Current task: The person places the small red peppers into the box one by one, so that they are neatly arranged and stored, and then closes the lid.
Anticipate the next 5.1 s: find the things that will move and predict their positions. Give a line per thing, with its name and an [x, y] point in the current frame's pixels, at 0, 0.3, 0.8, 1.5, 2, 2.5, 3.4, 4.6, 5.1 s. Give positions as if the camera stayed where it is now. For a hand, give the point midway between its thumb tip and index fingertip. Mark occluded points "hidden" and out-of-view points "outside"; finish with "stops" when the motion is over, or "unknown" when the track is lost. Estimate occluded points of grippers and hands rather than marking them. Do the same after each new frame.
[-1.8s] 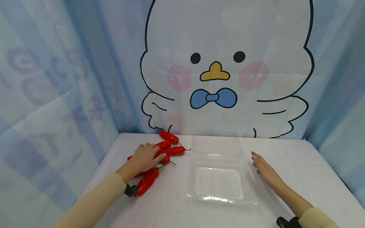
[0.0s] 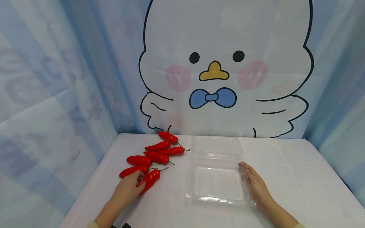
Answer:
red chili pepper: [148, 182] [150, 183] [152, 183] [159, 175] [172, 170] [188, 167] [212, 178] [214, 194] [214, 193]
left hand: [147, 181] [149, 182] [152, 181] [158, 174] [171, 168] [186, 165] [209, 174] [212, 188] [215, 185]

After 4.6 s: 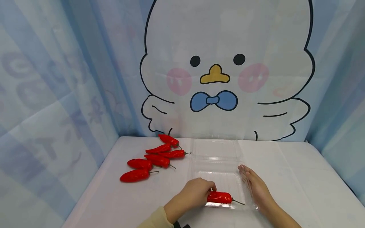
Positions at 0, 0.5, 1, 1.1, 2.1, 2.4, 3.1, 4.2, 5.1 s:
left hand: [213, 192] [216, 189] [214, 186] [212, 184] [176, 172] [157, 172] [138, 173] [137, 175] [141, 183]

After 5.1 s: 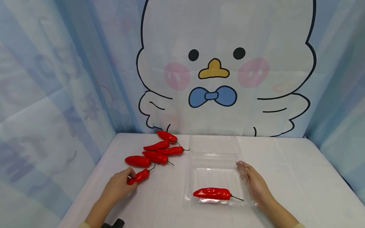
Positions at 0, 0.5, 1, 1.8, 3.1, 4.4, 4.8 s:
red chili pepper: [138, 177] [139, 178] [144, 177] [153, 172] [174, 170] [194, 171] [202, 173]
left hand: [139, 181] [139, 181] [144, 181] [154, 176] [173, 173] [193, 173] [200, 174]

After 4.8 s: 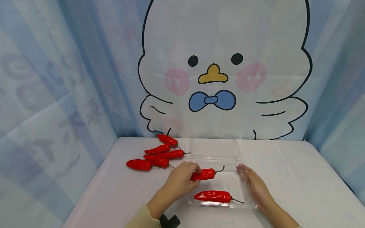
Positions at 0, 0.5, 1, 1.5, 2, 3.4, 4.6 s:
red chili pepper: [202, 175] [210, 177] [213, 181] [214, 183] stops
left hand: [201, 177] [208, 179] [212, 183] [213, 185] [217, 187] [215, 185] [192, 177]

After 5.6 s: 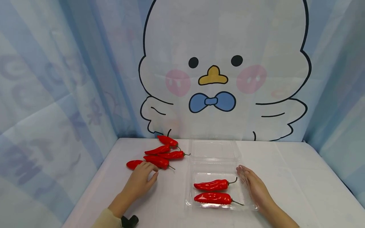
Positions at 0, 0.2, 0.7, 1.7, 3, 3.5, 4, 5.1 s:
red chili pepper: [137, 165] [137, 165] [142, 165] [141, 167] [144, 172] [146, 173] [152, 173] [167, 169]
left hand: [160, 172] [156, 171] [147, 165] [142, 163] [146, 175] [148, 176] [153, 176] [168, 172]

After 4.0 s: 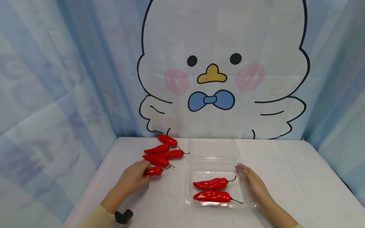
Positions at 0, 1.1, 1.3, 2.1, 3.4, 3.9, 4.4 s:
red chili pepper: [151, 172] [166, 168] [168, 168] [185, 168] [205, 171] [208, 173] [213, 176]
left hand: [152, 175] [167, 171] [170, 171] [186, 171] [205, 173] [208, 174] [211, 179]

